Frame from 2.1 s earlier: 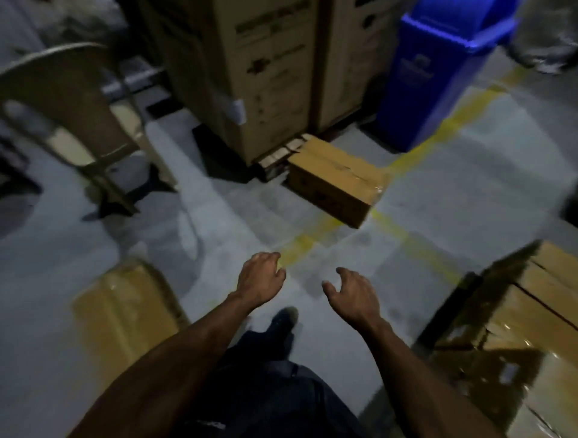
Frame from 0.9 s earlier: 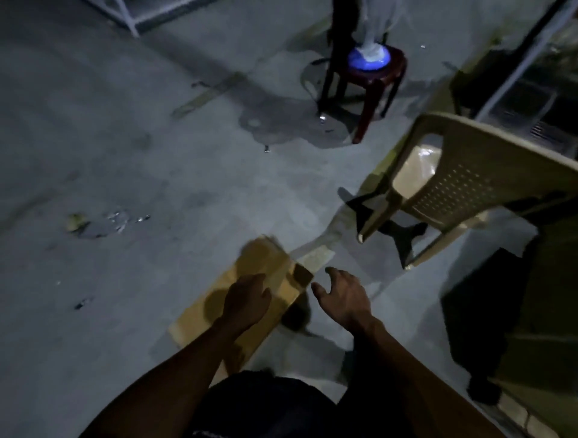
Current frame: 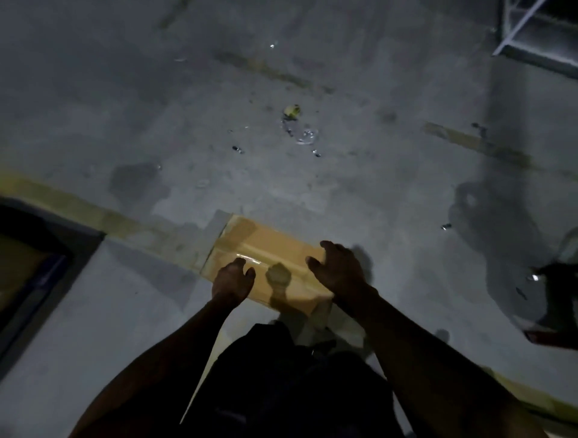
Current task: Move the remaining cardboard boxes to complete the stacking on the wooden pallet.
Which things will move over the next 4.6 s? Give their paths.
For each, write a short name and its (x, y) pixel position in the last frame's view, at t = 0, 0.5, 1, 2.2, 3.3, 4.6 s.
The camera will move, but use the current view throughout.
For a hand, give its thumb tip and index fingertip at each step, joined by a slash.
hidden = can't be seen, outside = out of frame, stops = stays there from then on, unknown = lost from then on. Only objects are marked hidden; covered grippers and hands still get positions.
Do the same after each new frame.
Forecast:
cardboard box with yellow tape: (269, 268) (269, 268) (269, 268) (237, 273) outside outside
left hand: (252, 268)/(244, 262) (233, 259)/(239, 271) (250, 288)/(255, 301) (198, 297)/(210, 319) outside unknown
right hand: (307, 256)/(322, 242) (285, 213)/(293, 201) (283, 238)/(291, 226) (234, 242)/(244, 230) outside outside

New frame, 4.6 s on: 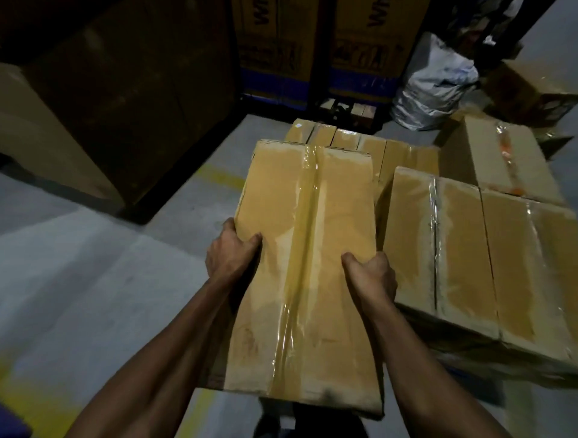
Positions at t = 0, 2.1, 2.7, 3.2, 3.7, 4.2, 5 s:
cardboard box with yellow tape: (301, 266) (341, 242) (343, 222) (343, 221) (331, 234) stops
left hand: (262, 231)/(239, 223) (322, 210)/(301, 192) (298, 271)/(286, 240) (287, 267)/(289, 240) (280, 273)/(273, 259) (202, 335)/(193, 323) outside
right hand: (347, 248)/(366, 255) (362, 236)/(374, 227) (345, 291)/(371, 266) (351, 290)/(371, 265) (329, 283)/(343, 279) (242, 324)/(255, 299) outside

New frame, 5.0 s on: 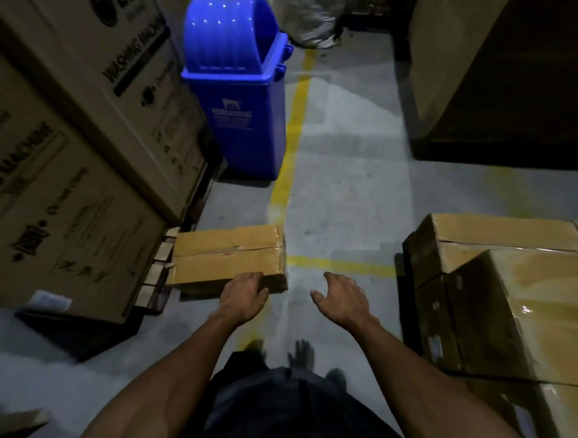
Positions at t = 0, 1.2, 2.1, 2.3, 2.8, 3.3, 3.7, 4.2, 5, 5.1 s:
cardboard box with torn seam and red mark: (228, 257) (228, 257) (232, 251) (233, 253) (237, 247) (252, 231) (260, 209) (308, 165) (438, 124) (453, 124)
left hand: (267, 287)/(262, 280) (204, 215)/(203, 211) (235, 232)/(227, 234) (234, 234)/(224, 237) (241, 231)/(236, 231) (253, 206)/(249, 210) (261, 171)/(250, 173) (306, 131)/(293, 142) (449, 94)/(427, 104) (465, 94)/(441, 103)
right hand: (312, 289)/(327, 273) (234, 251)/(251, 262) (233, 265)/(239, 279) (226, 267)/(226, 275) (241, 260)/(246, 274) (276, 238)/(289, 257) (301, 215)/(317, 237) (346, 177)/(365, 204) (474, 139)/(482, 173) (493, 137)/(500, 172)

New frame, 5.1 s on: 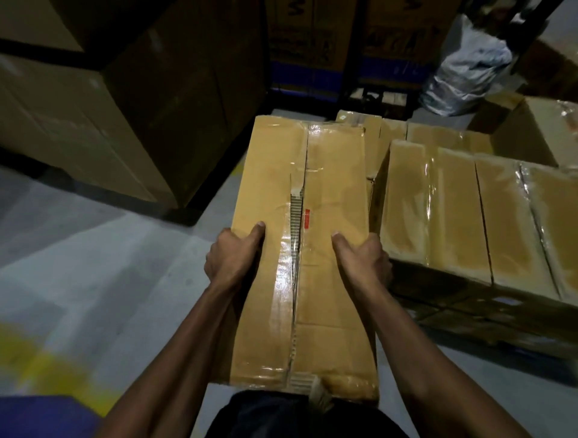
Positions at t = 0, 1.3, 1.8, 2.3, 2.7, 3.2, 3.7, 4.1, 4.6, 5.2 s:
cardboard box with torn seam and red mark: (298, 253) (332, 194) (340, 198) (341, 202) (341, 204) (344, 196) (346, 193) (347, 192) (347, 190) (344, 193)
left hand: (260, 219)/(238, 236) (316, 166)/(297, 166) (329, 177)/(311, 175) (332, 180)/(314, 177) (332, 183)/(310, 173) (321, 210)/(306, 193) (304, 236)/(301, 212) (302, 237)/(301, 216) (303, 237)/(302, 215) (311, 227)/(307, 214)
right hand: (336, 229)/(362, 237) (361, 175)/(373, 183) (366, 183)/(379, 193) (368, 193)/(382, 197) (363, 203)/(380, 197) (370, 227)/(380, 216) (364, 259)/(382, 236) (370, 254)/(381, 234) (379, 249)/(383, 230) (368, 244)/(373, 247)

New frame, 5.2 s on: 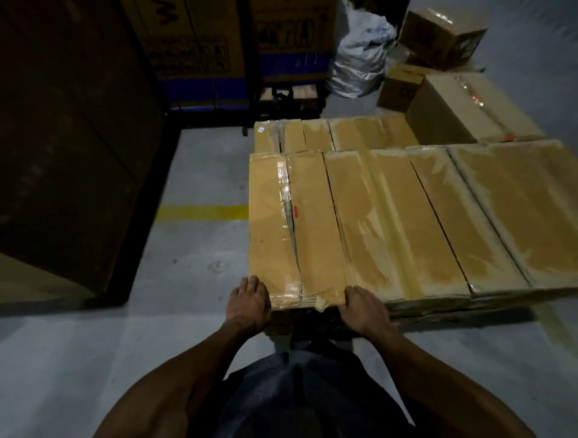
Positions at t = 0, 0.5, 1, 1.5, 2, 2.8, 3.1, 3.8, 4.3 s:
left hand: (271, 303)/(261, 283) (293, 348)/(286, 320) outside/(429, 406) outside outside outside outside outside (577, 38)/(558, 48)
right hand: (343, 303)/(348, 301) (347, 369)/(369, 350) outside outside outside outside outside outside outside

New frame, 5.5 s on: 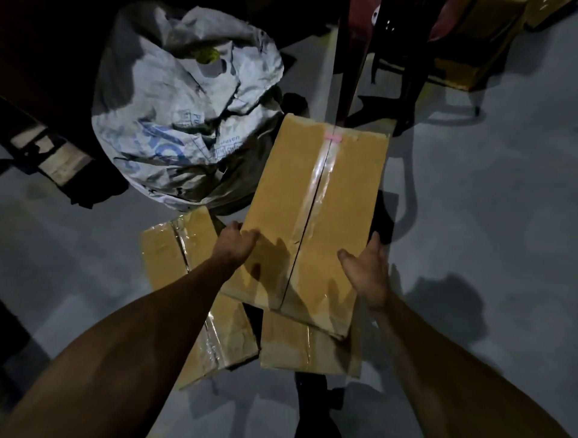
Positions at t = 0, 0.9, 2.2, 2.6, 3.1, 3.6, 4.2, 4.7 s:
cardboard box with pink sticker: (310, 221) (309, 245) outside outside outside outside outside outside
left hand: (257, 226)/(243, 230) (257, 232)/(247, 254) unknown
right hand: (340, 248)/(377, 231) (335, 242)/(350, 260) unknown

